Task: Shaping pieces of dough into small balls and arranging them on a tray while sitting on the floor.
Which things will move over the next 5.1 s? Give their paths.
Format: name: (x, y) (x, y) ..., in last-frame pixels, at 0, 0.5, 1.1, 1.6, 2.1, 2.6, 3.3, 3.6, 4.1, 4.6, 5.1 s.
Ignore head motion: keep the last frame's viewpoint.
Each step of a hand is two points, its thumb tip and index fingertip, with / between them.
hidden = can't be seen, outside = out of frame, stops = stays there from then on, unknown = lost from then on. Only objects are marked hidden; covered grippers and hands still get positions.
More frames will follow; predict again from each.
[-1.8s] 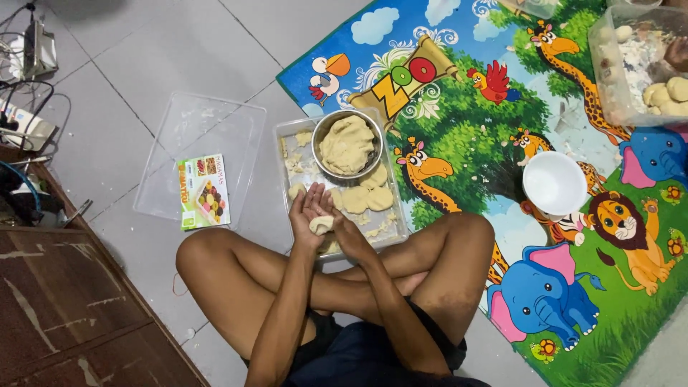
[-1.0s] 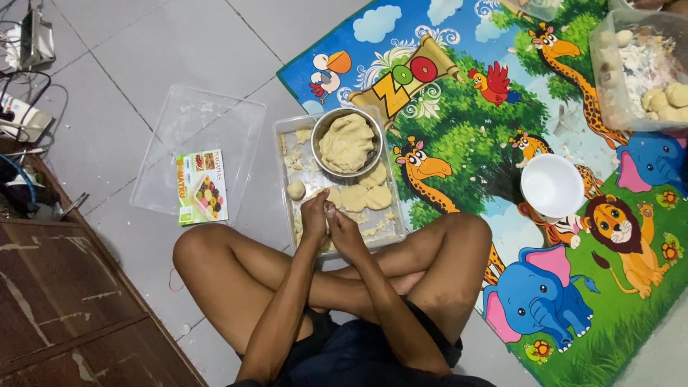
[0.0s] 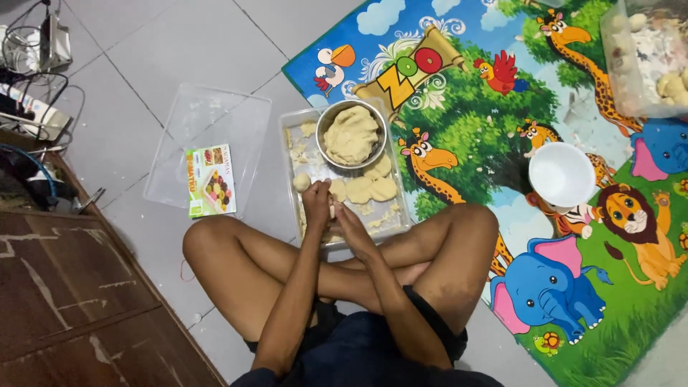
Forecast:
small piece of pale dough: (330, 210) (335, 213) (346, 214) (341, 221) (333, 210) (344, 206) (335, 206) (340, 201) (349, 213) (343, 209) (345, 214)
left hand: (329, 182)/(329, 199) (326, 182)/(356, 183) (357, 195)/(360, 203) (343, 187)/(353, 195) (324, 181)/(338, 189) (332, 179)/(356, 201) (329, 185)/(337, 198) (325, 182)/(337, 193) (350, 191)/(353, 211) (342, 185)/(351, 201) (348, 189)/(354, 220)
right hand: (337, 201)/(330, 197) (331, 220)/(346, 193) (340, 215)/(343, 217) (351, 207)/(338, 204) (334, 213)/(346, 193) (329, 202)/(335, 194) (340, 216)/(347, 192) (337, 209)/(346, 188) (340, 208)/(341, 200) (341, 217)/(340, 201) (339, 221)/(338, 210)

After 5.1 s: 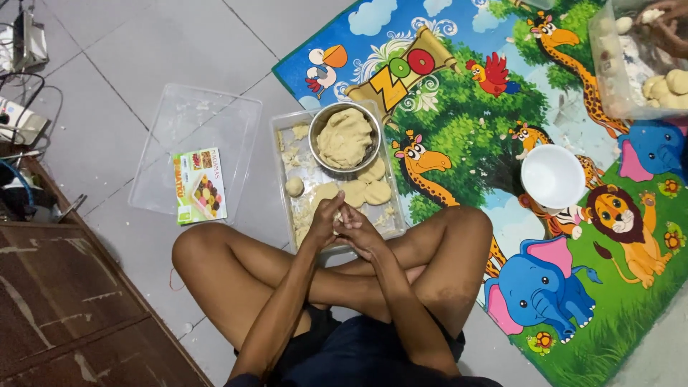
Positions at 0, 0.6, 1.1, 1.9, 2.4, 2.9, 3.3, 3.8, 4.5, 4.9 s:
small piece of pale dough: (340, 217) (346, 217) (318, 205) (348, 209) (329, 205) (326, 211) (354, 212) (350, 209) (346, 209) (325, 204)
left hand: (342, 192)/(349, 223) (337, 189)/(345, 211) (300, 175)/(316, 193) (340, 188)/(347, 202) (318, 178)/(334, 185) (324, 185)/(318, 200) (341, 187)/(340, 176) (340, 193)/(340, 181) (362, 198)/(353, 201) (336, 187)/(325, 207)
right hand: (334, 224)/(333, 213) (334, 215)/(331, 213) (331, 216)/(330, 201) (335, 203)/(337, 189) (360, 197)/(355, 187) (356, 198)/(351, 192) (351, 201)/(346, 198) (358, 192)/(347, 202) (371, 191)/(355, 187) (372, 190)/(351, 182)

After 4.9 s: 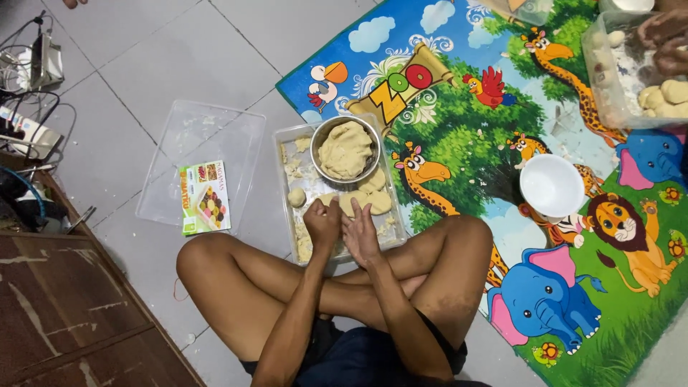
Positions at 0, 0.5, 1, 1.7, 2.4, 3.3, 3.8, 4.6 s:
small piece of pale dough: (326, 218) (364, 214) (372, 217) (353, 217) (337, 212) (347, 223) (346, 215) (368, 225)
left hand: (337, 201)/(326, 221) (357, 211)/(356, 198) (329, 206)/(329, 202) (343, 204)/(358, 222) (327, 206)/(331, 213) (350, 205)/(346, 224) (339, 214)/(341, 228) (362, 230)/(359, 239)
right hand: (371, 204)/(351, 197) (356, 210)/(360, 201) (359, 202)/(362, 216) (373, 202)/(351, 210) (344, 205)/(335, 203) (354, 209)/(344, 230) (360, 204)/(351, 198) (390, 206)/(373, 219)

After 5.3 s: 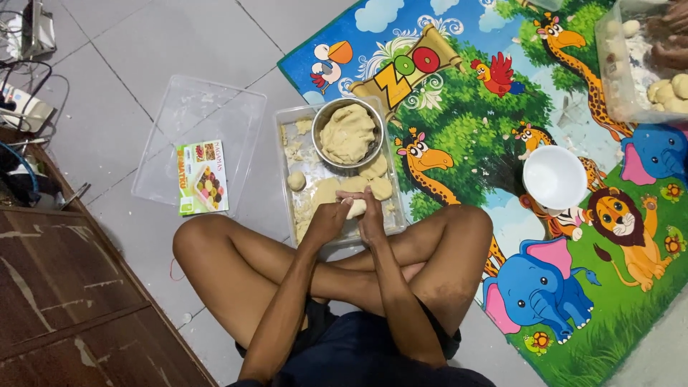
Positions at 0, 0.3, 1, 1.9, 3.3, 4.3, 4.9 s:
left hand: (350, 205)/(341, 225) (357, 223)/(352, 221) (350, 208)/(344, 228) (338, 186)/(342, 204) (358, 204)/(360, 211) (351, 185)/(348, 198) (357, 202)/(364, 201)
right hand: (368, 185)/(343, 191) (371, 185)/(347, 202) (356, 202)/(345, 211) (344, 196)/(368, 180) (361, 192)/(354, 189) (364, 203)/(353, 219) (371, 194)/(371, 189)

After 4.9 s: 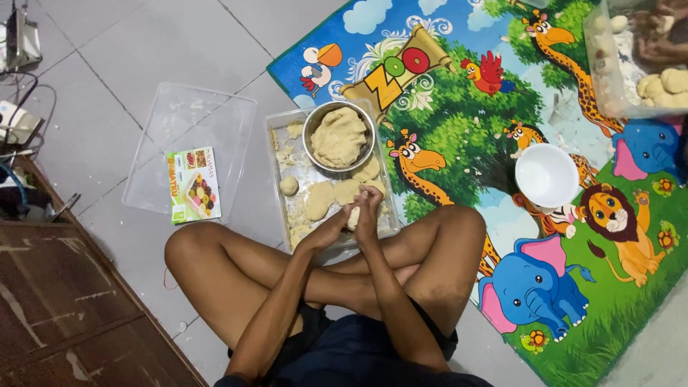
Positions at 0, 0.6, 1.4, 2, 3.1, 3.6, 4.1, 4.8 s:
small piece of pale dough: (354, 217) (344, 216) (320, 225) (308, 218) (338, 219) (317, 236) (341, 245) (307, 249)
left hand: (351, 201)/(359, 199) (337, 203)/(348, 212) (310, 216)/(320, 208) (302, 206)/(315, 217) (321, 219)/(327, 189) (299, 202)/(314, 185) (328, 232)/(317, 190) (272, 212)/(298, 184)
right hand: (366, 192)/(365, 187) (369, 194)/(359, 189) (343, 217)/(334, 227) (343, 207)/(331, 218) (351, 197)/(354, 168) (320, 242)/(330, 194) (353, 216)/(366, 177) (336, 257)/(343, 195)

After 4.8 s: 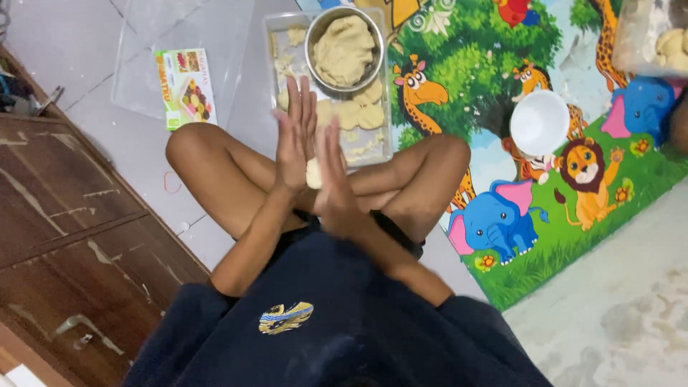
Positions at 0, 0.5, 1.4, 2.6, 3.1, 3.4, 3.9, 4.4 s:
small piece of pale dough: (315, 173) (348, 148) (342, 141) (344, 162) (340, 150) (338, 147) (346, 160) (345, 148)
left hand: (277, 122)/(307, 90) (337, 129)/(362, 130) (311, 107)/(353, 132) (338, 137)/(348, 179) (325, 121)/(345, 164) (334, 123)/(343, 158) (354, 144)/(348, 167) (344, 135)/(345, 160)
right hand: (350, 190)/(366, 119) (372, 111)/(368, 79) (330, 177)/(348, 116) (341, 192)/(341, 139) (348, 159)/(338, 134) (370, 149)/(359, 129) (365, 150)/(365, 173) (360, 152)/(368, 165)

